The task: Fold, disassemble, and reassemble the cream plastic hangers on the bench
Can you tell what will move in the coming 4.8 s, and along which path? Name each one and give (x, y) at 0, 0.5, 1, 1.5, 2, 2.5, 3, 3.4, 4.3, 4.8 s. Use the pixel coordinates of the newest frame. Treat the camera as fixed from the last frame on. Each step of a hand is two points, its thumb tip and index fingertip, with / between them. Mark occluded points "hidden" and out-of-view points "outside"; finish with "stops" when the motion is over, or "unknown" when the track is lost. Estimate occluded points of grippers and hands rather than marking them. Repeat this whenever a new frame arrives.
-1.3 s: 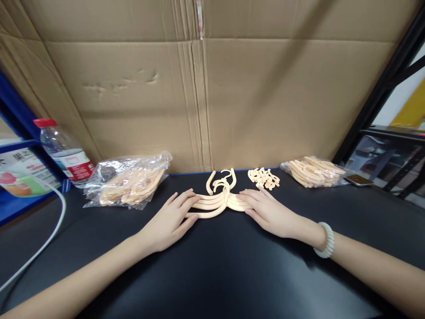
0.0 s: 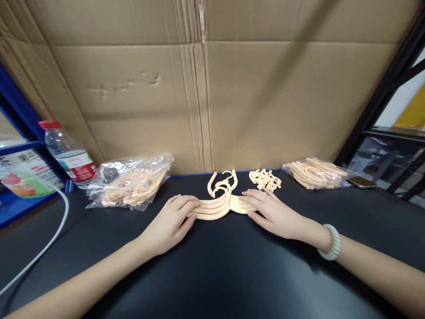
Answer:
cream plastic hanger arm: (210, 185) (210, 185) (210, 185) (209, 182) (205, 180) (202, 203) (204, 218) (202, 218) (206, 224) (208, 231)
cream plastic hanger hook: (228, 175) (228, 175) (228, 175) (226, 175) (226, 167) (258, 181) (244, 208) (245, 206) (238, 210) (239, 213)
left hand: (193, 214)/(203, 208) (192, 212)/(201, 206) (190, 202)/(195, 197) (212, 180)/(210, 176) (209, 174)/(207, 170) (205, 191)/(202, 191) (209, 217)/(202, 216) (206, 219)/(202, 218) (210, 225)/(207, 227) (214, 231)/(212, 235)
right hand: (250, 211)/(239, 201) (250, 210)/(241, 197) (253, 189)/(245, 183) (229, 175)/(224, 177) (228, 167)/(226, 170) (255, 176)/(248, 175) (238, 211)/(240, 208) (237, 214)/(238, 210) (233, 213)/(234, 220) (232, 218)/(241, 222)

